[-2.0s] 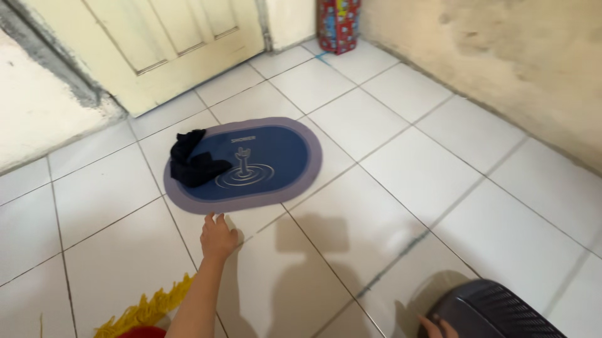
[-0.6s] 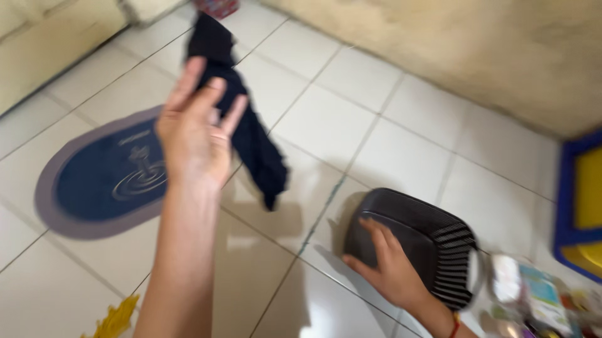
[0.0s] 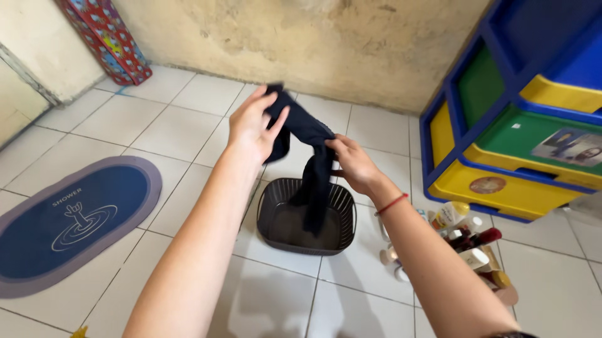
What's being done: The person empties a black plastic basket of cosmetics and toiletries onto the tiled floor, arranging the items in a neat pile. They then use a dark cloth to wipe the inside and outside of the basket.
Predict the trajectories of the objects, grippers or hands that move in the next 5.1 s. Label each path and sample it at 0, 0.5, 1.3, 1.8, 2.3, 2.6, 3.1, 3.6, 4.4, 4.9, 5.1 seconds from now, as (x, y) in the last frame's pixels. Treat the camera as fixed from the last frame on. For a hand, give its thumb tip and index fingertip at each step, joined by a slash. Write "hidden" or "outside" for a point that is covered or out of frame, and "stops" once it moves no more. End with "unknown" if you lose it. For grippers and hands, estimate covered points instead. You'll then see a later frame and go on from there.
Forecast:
dark navy cloth: (310, 141) (320, 179) (318, 230) (345, 228) (359, 211) (356, 160) (303, 204) (354, 187) (360, 173) (323, 124) (336, 146)
black plastic basket: (306, 219) (306, 219) (306, 219) (285, 236) (298, 189) (337, 182) (348, 187) (341, 184) (341, 174) (408, 127) (423, 104)
left hand: (275, 98)/(268, 84) (324, 197)/(312, 164) (302, 209)/(308, 200) (246, 248)/(237, 256) (278, 246)/(258, 228) (301, 238)/(276, 212) (301, 241)/(279, 207) (304, 240)/(275, 207) (301, 232)/(270, 195) (328, 181)/(298, 141) (327, 166)/(306, 119)
right hand: (330, 142)/(321, 145) (337, 155)/(318, 143) (348, 204)/(316, 202) (358, 215)/(347, 218) (360, 209)/(360, 195) (352, 168)/(367, 146) (327, 219)/(300, 212) (359, 199)/(361, 179) (369, 184)/(366, 163) (333, 147)/(319, 120) (352, 149)/(339, 135)

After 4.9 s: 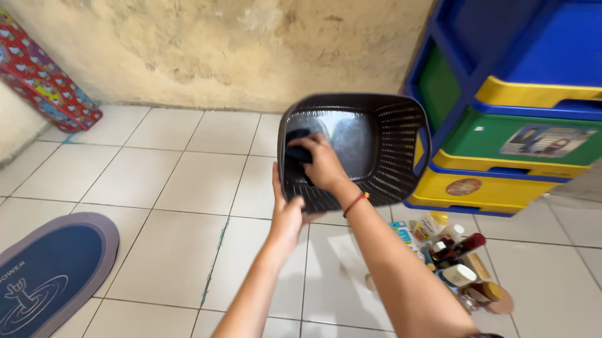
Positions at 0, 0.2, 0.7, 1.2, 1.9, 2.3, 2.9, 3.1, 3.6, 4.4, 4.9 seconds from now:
dark navy cloth: (298, 147) (313, 166) (364, 133) (280, 163) (292, 180) (308, 179) (347, 196) (337, 214) (371, 154) (335, 180) (309, 123)
black plastic basket: (354, 150) (358, 131) (354, 130) (346, 146) (348, 161) (288, 131) (279, 137) (263, 147) (237, 134) (200, 153) (246, 150)
left hand: (303, 198)/(275, 164) (301, 184)/(280, 145) (288, 186)/(257, 137) (269, 188)/(253, 139) (280, 196)/(269, 143) (263, 195)/(255, 137) (210, 181)/(245, 161) (198, 177)/(225, 154) (125, 173)/(168, 152) (113, 173)/(151, 156) (197, 154)/(229, 173)
right hand: (307, 167)/(292, 144) (325, 168)/(312, 156) (363, 138)/(386, 122) (304, 181)/(275, 162) (293, 173)/(283, 162) (327, 134)/(297, 134) (342, 169)/(333, 165) (332, 192)/(323, 185) (365, 144)/(364, 147) (335, 182)/(308, 167) (311, 122)/(307, 88)

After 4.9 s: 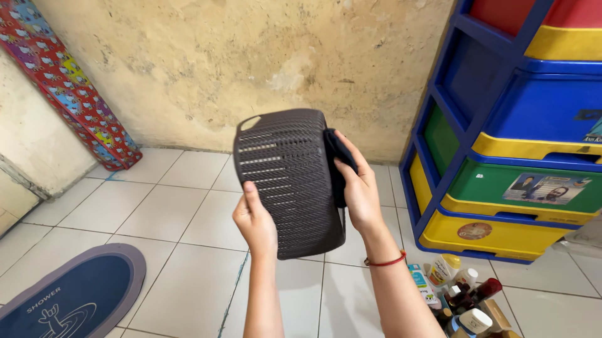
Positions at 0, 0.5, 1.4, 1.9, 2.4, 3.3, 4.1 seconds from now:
dark navy cloth: (337, 164) (348, 197) (285, 195) (363, 165) (347, 154) (305, 197) (385, 171)
black plastic basket: (288, 183) (293, 188) (273, 168) (266, 175) (261, 161) (257, 184) (330, 163)
left hand: (248, 185)/(269, 202) (248, 193)/(254, 224) (225, 183)/(249, 172) (203, 203)/(224, 186) (213, 194)/(233, 178) (182, 201)/(203, 192) (308, 198)/(316, 177)
right hand: (339, 163)/(336, 138) (349, 193)/(347, 179) (296, 221)/(272, 207) (366, 183)/(368, 150) (352, 189)/(340, 151) (328, 219)/(294, 201) (383, 167)/(380, 146)

